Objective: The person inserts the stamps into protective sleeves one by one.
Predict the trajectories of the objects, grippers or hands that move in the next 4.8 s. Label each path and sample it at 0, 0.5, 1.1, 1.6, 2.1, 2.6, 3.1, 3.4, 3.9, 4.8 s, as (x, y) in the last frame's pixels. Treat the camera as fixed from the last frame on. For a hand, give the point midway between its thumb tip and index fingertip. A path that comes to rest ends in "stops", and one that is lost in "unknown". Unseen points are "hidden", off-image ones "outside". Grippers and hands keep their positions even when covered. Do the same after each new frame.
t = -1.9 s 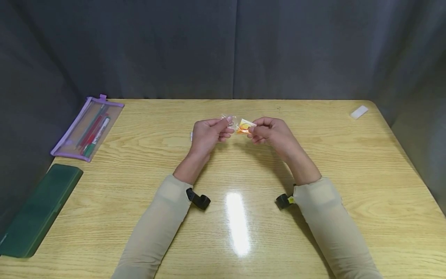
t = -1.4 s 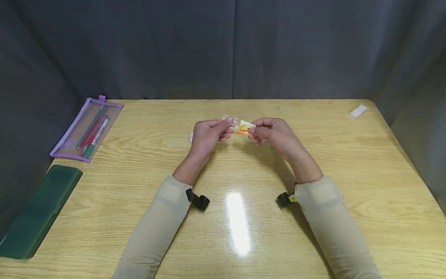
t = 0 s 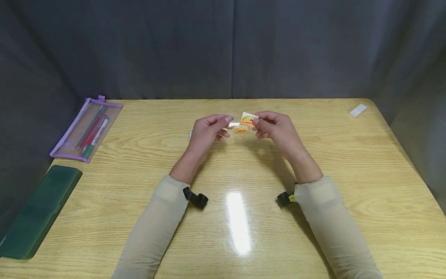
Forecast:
orange and yellow stamp: (249, 120) (250, 117) (246, 122) (245, 125) (242, 125) stops
clear plastic stamp sleeve: (231, 123) (232, 120) (230, 122) (232, 123) (235, 125) (237, 126) stops
left hand: (232, 120) (230, 118) (229, 118) (232, 120) (237, 124) (238, 125) (239, 127) (240, 128) (241, 128) (237, 124)

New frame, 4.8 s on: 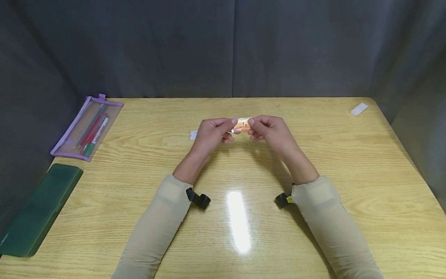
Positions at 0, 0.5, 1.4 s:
orange and yellow stamp: (242, 125) (242, 123) (268, 122)
clear plastic stamp sleeve: (240, 126) (241, 124) (267, 122)
left hand: (238, 123) (238, 123) (258, 119)
right hand: (248, 124) (248, 122) (275, 124)

